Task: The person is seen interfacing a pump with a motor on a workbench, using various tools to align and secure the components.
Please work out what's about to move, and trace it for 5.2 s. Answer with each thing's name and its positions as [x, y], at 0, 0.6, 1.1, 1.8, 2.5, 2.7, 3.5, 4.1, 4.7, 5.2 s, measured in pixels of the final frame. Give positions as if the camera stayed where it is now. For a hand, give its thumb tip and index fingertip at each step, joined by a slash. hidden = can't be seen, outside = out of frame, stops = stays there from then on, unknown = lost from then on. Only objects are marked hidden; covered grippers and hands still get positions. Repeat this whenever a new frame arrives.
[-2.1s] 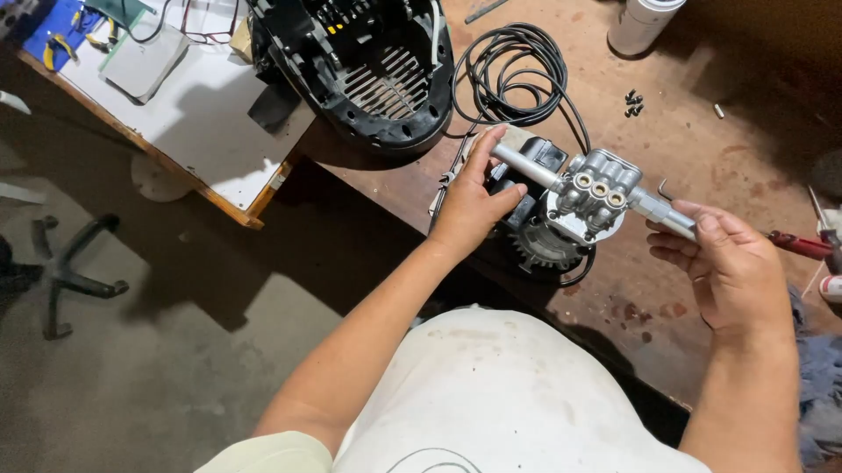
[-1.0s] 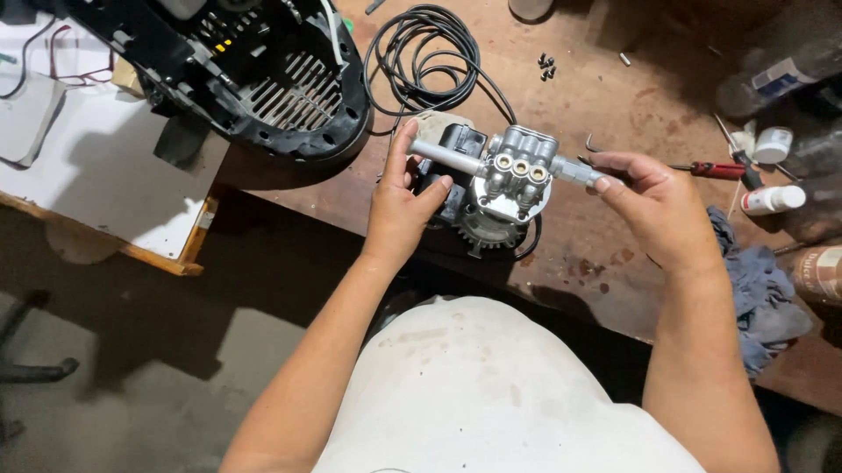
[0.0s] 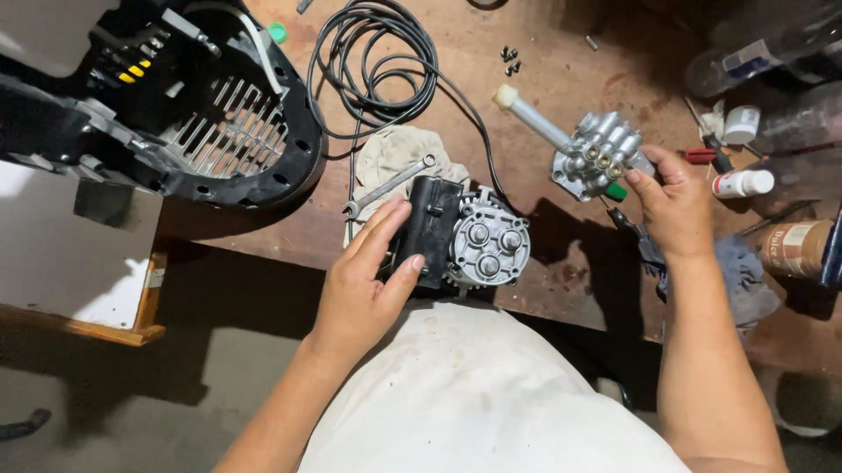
silver pump head with pipes: [596, 154] [565, 133] [566, 129] stops
short dark hex key: hidden hidden hidden hidden [585, 160] [585, 139] [588, 67] [600, 60] stops
small blue-grey rag: [658, 263] [658, 263] [658, 263] [691, 233] [683, 231] stops
left hand: [415, 258]/[407, 208] [391, 330]/[358, 298] [411, 332]/[377, 297] [412, 328]/[388, 291] [366, 370]/[343, 342] [345, 381]/[318, 354] [355, 342]/[342, 314] [352, 221]/[344, 201] [388, 223]/[394, 190] [354, 270]/[353, 251]
right hand: [630, 173]/[635, 150] [591, 138]/[591, 121] [604, 135]/[611, 113] [692, 224]/[696, 210] [586, 158]/[585, 143] [602, 103]/[602, 95] [592, 78]/[599, 77] [631, 167]/[631, 163] [583, 218]/[592, 209] [582, 161]/[589, 156]

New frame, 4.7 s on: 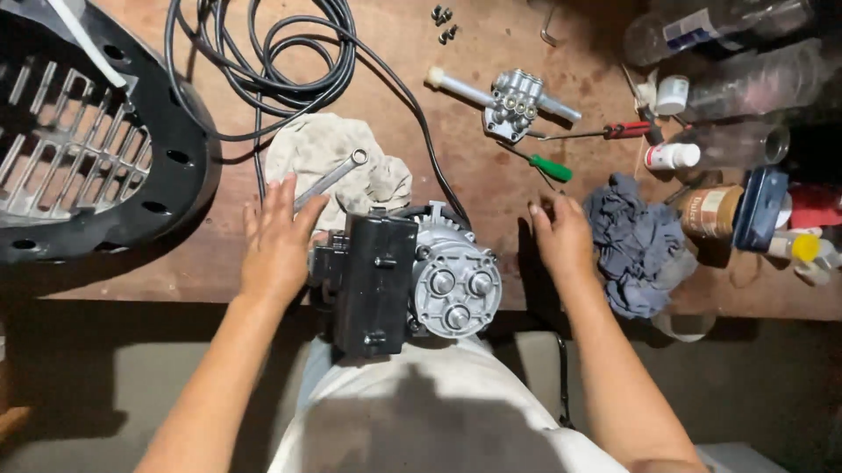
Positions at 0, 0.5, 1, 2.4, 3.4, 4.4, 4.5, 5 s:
long silver hex key: [537, 135] [542, 140] [547, 144] [485, 247] [541, 240] [491, 230] [486, 229] [449, 296]
left hand: [322, 239]/[324, 198] [289, 306]/[283, 280] [283, 332]/[269, 303] [423, 236]/[398, 216] [526, 281]/[470, 207] [501, 288]/[482, 273] [506, 300]/[468, 230] [418, 338]/[412, 309]
right hand: [534, 207]/[542, 195] [528, 140]/[535, 135] [565, 149]/[577, 145] [495, 236]/[484, 228] [637, 232]/[579, 195] [462, 111]/[413, 99] [459, 160]/[420, 144] [466, 282]/[442, 268]

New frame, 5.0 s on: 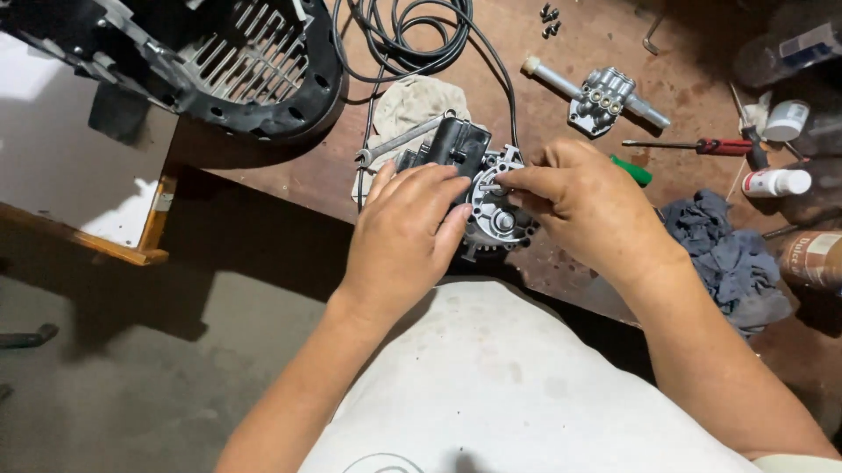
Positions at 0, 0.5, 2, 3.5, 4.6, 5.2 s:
long silver hex key: [500, 188] [520, 191] [461, 223] [454, 221] hidden [514, 250]
left hand: [467, 208]/[467, 185] [490, 200]/[477, 202] [462, 227]/[449, 243] [445, 222]/[443, 247] [471, 230]/[499, 256] [498, 225]/[530, 239]
right hand: [518, 192]/[500, 177] [553, 196]/[552, 175] [495, 221]/[491, 172] [495, 219]/[488, 170] [475, 237]/[504, 179] [493, 238]/[507, 181]

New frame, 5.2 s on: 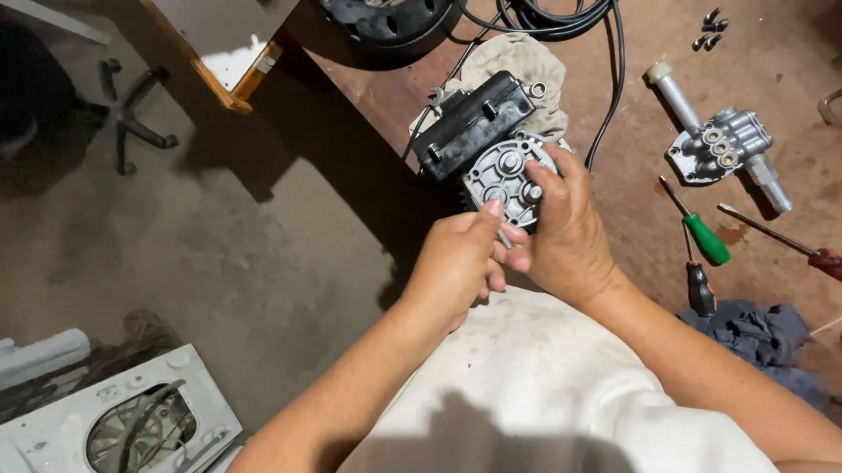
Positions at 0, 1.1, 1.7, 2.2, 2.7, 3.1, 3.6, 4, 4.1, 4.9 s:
black and silver motor: [496, 155] [491, 150] [496, 149] [480, 158] [492, 167] [493, 165] [492, 159] [487, 159] [488, 165] [502, 178]
long silver hex key: [503, 236] [487, 212] [481, 215] [544, 156] [560, 139] [560, 128] [576, 134] [544, 115] [541, 116] [577, 158]
left hand: [498, 204]/[525, 235] [463, 172]/[461, 180] [464, 175]/[462, 182] [510, 132]/[513, 141] [531, 148]/[538, 137] [537, 140]/[537, 139] [525, 105]/[549, 66] [512, 118]/[530, 104] [502, 130]/[525, 113] [460, 218]/[548, 121]
right hand: [496, 220]/[535, 168] [504, 231]/[521, 230] [488, 239]/[502, 233] [579, 182]/[578, 180] [594, 142]/[593, 150] [596, 117]/[601, 123] [686, 117]/[637, 106] outside outside/[636, 3] [682, 245]/[651, 202]

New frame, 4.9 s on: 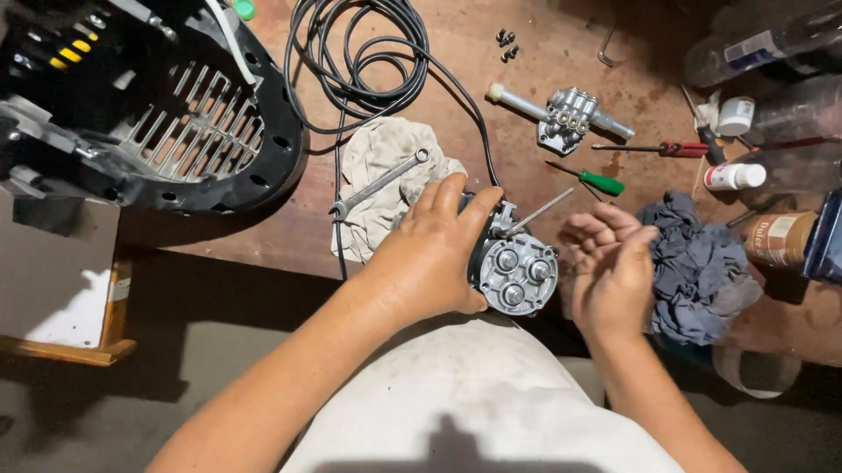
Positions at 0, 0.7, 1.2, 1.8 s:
black and silver motor: [489, 260] [504, 271] [500, 276] [488, 264]
long silver hex key: [539, 212] [516, 212] [512, 205] [502, 274]
left hand: [477, 313]/[493, 194] [491, 325]/[510, 221] [490, 213]/[511, 160] [494, 297]/[481, 297]
right hand: [660, 232]/[602, 206] [567, 63]/[501, 70] [516, 231]/[513, 190] [515, 255]/[517, 238]

